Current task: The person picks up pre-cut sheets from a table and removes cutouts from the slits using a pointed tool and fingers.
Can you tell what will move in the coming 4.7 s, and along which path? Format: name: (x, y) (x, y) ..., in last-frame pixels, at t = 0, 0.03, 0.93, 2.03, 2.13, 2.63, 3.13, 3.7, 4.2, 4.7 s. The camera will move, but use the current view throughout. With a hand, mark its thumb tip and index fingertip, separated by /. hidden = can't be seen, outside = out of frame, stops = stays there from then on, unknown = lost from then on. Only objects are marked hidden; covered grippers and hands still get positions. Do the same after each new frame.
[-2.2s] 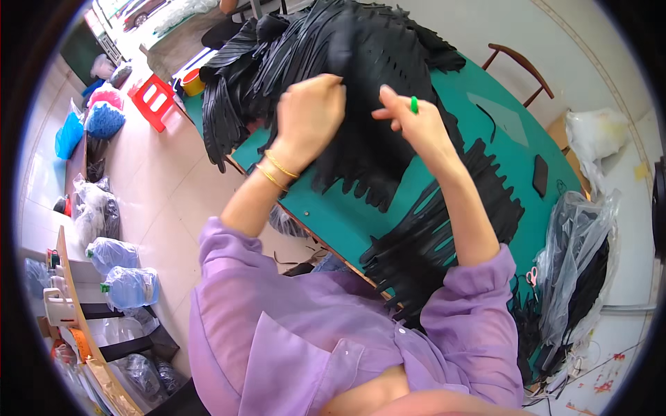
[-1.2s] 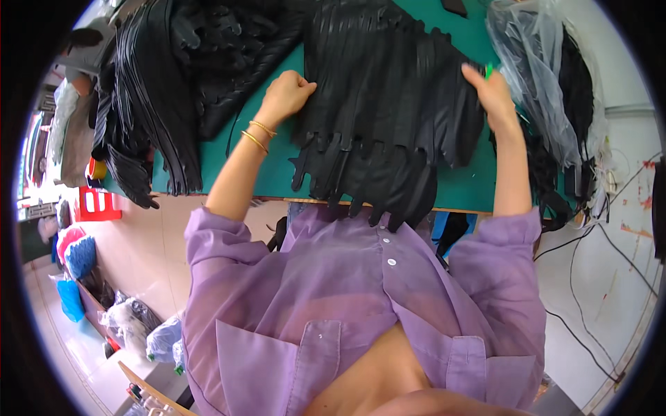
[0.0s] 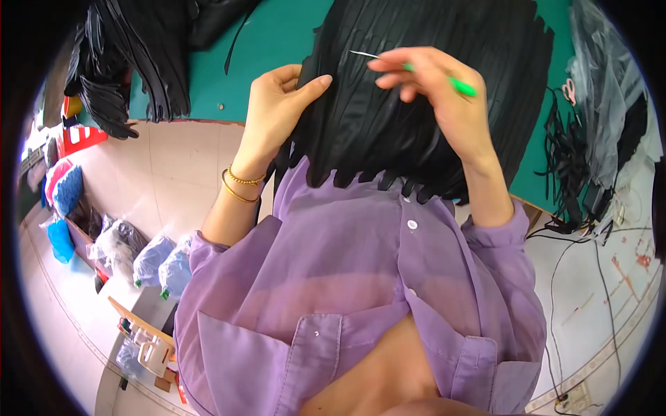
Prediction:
green-handled pointed tool: (418, 71) (410, 69) (394, 47) (406, 61) (404, 60) (400, 35) (410, 52) (412, 50) (404, 43) (424, 43)
black pre-cut slitted sheet: (414, 94) (415, 96) (420, 83) (411, 77) (410, 77) (414, 77) (394, 64) (394, 64) (390, 64) (382, 57)
left hand: (320, 81)/(320, 85) (324, 80)/(322, 82) (314, 66)/(310, 61) (327, 82)/(318, 75) (327, 83)/(317, 75) (353, 86)/(347, 85) (332, 78)/(321, 75) (331, 77)/(312, 84) (327, 83)/(313, 71) (332, 77)/(324, 71)
right hand: (446, 54)/(407, 73) (419, 48)/(390, 67) (366, 22)/(353, 48) (382, 29)/(367, 62) (377, 34)/(366, 64) (374, 7)/(369, 17) (387, 19)/(369, 57) (386, 18)/(369, 57) (361, 21)/(366, 25) (403, 2)/(382, 42)

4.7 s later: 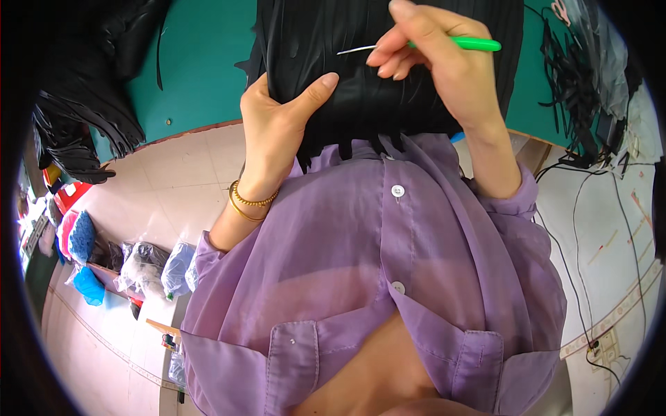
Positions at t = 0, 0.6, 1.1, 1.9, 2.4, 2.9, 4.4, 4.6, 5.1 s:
green-handled pointed tool: (425, 44) (413, 50) (411, 47) (438, 45) (429, 67) (429, 47) (459, 89) (456, 90) (449, 85)
left hand: (333, 77)/(325, 71) (328, 74)/(320, 68) (324, 75)/(317, 67) (345, 79)/(339, 76) (348, 79)/(342, 74) (367, 87)/(361, 78) (376, 92)/(369, 75) (375, 93)/(368, 80) (391, 100)/(385, 78)
right hand: (405, 3)/(383, 42) (388, 16)/(371, 55) (383, 17)/(369, 54) (408, 5)/(389, 42) (377, 54)/(384, 69) (396, 19)/(391, 41) (456, 53)/(427, 87) (442, 59)/(423, 91) (411, 57)/(423, 57)

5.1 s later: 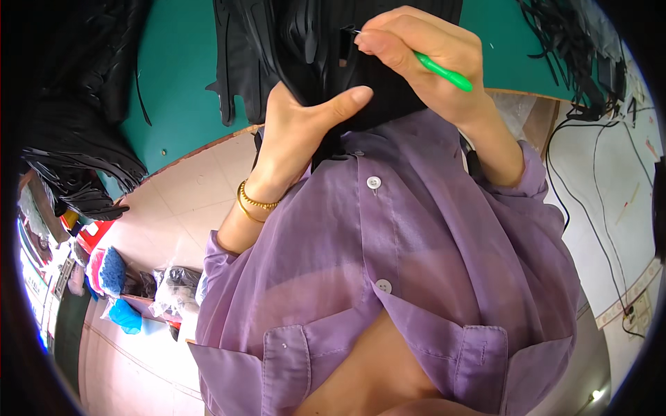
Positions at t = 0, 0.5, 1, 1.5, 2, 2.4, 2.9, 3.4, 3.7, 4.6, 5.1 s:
green-handled pointed tool: (414, 55) (445, 58) (429, 66) (428, 73) (433, 80) (383, 54) (418, 73) (452, 95) (443, 94) (488, 85) (456, 99)
black pre-cut slitted sheet: (349, 57) (347, 63) (345, 65) (346, 65) (343, 63) (334, 64) (349, 67) (359, 71) stops
left hand: (361, 85)/(353, 65) (340, 84)/(329, 62) (341, 87)/(330, 66) (343, 90)/(334, 69) (338, 91)/(328, 66) (337, 94)/(330, 72) (340, 92)/(338, 72) (367, 103)/(359, 86) (362, 102)/(354, 100) (373, 102)/(369, 81) (369, 99)/(368, 84)
right hand: (366, 36)/(379, 33) (416, 25)/(403, 54) (394, 32)/(386, 73) (372, 62)/(386, 82) (389, 68)/(383, 65) (357, 81)/(358, 71) outside (460, 67)/(421, 91) (434, 68)/(408, 90) (485, 58)/(447, 78) (452, 74)/(422, 98)

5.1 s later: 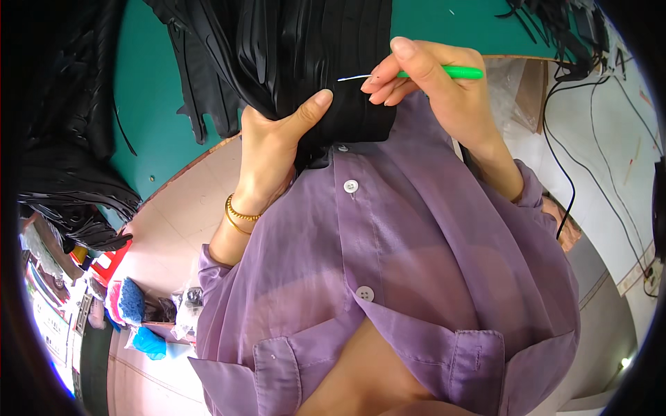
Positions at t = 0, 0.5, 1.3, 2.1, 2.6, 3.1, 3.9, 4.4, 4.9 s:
green-handled pointed tool: (414, 73) (403, 75) (440, 81) (424, 82) outside outside (367, 36) (356, 48) (342, 64)
black pre-cut slitted sheet: (310, 68) (316, 67) (327, 64) (319, 64) (309, 48) (298, 50) (282, 69) (290, 53) (271, 68)
thin black cutout strip: hidden hidden hidden (353, 118) outside hidden hidden hidden hidden
left hand: (328, 93)/(327, 78) (354, 101)/(351, 79) (349, 87)/(346, 68) (334, 97)/(341, 77) (301, 81)/(312, 62) (278, 85)/(287, 64) (297, 100)/(287, 57) (274, 101)/(275, 63) (251, 97)/(265, 58)
right hand: (401, 46)/(379, 79) (364, 66)/(368, 55) (434, 50)/(408, 84) (372, 94)/(375, 62) outside unknown

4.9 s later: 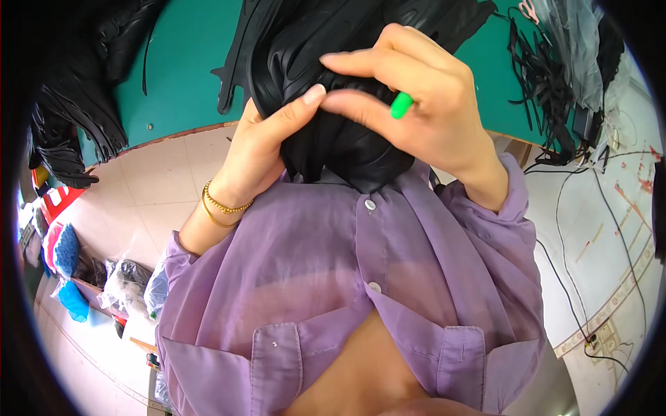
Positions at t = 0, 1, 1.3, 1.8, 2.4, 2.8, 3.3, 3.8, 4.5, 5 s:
green-handled pointed tool: (402, 104) (411, 116) (446, 89) (503, 54) (494, 34) hidden (456, 50) hidden (590, 25) (538, 50)
black pre-cut slitted sheet: (338, 78) (325, 71) (329, 75) (338, 75) (334, 70) (333, 65) (320, 78) (331, 75) (326, 74) (325, 80)
bunch of black cutout strips: hidden hidden (360, 86) (443, 36) (425, 27) (597, 33) hidden hidden hidden hidden
bunch of black cutout strips: hidden hidden hidden hidden hidden hidden (357, 36) hidden (522, 1) (506, 38)
right hand: (350, 94)/(347, 49) (354, 107)/(360, 73) (374, 77)/(384, 67) (451, 21)/(452, 23) outside/(455, 2) unknown

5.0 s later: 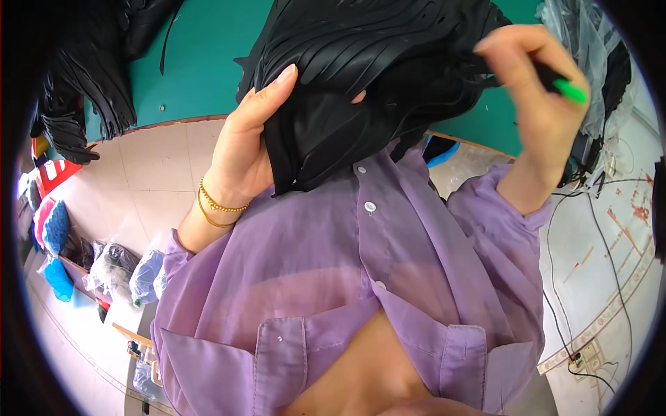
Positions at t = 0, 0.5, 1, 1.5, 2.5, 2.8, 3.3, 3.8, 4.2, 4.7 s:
green-handled pointed tool: (557, 85) (587, 49) (568, 49) (413, 83) (368, 95) outside hidden (378, 85) (366, 93) outside
black pre-cut slitted sheet: (359, 83) (355, 78) (355, 79) (346, 83) (322, 80) (350, 64) (355, 72) (330, 81) (328, 88) (345, 79)
bunch of black cutout strips: (531, 71) (526, 31) (511, 56) (401, 77) (355, 82) outside outside hidden hidden hidden
left hand: (284, 70)/(334, 61) (285, 85)/(322, 74) (274, 71)/(317, 61) (278, 78)/(317, 74) (335, 102)/(333, 88) (281, 92)/(295, 82) (272, 82)/(304, 73) (285, 87)/(320, 87) (331, 136)/(323, 92) (307, 127)/(291, 91)
right hand: (498, 46)/(499, 27) (560, 2)/(552, 0) (542, 5)/(530, 16) (367, 103)/(369, 79) (389, 81)/(395, 56) outside unknown

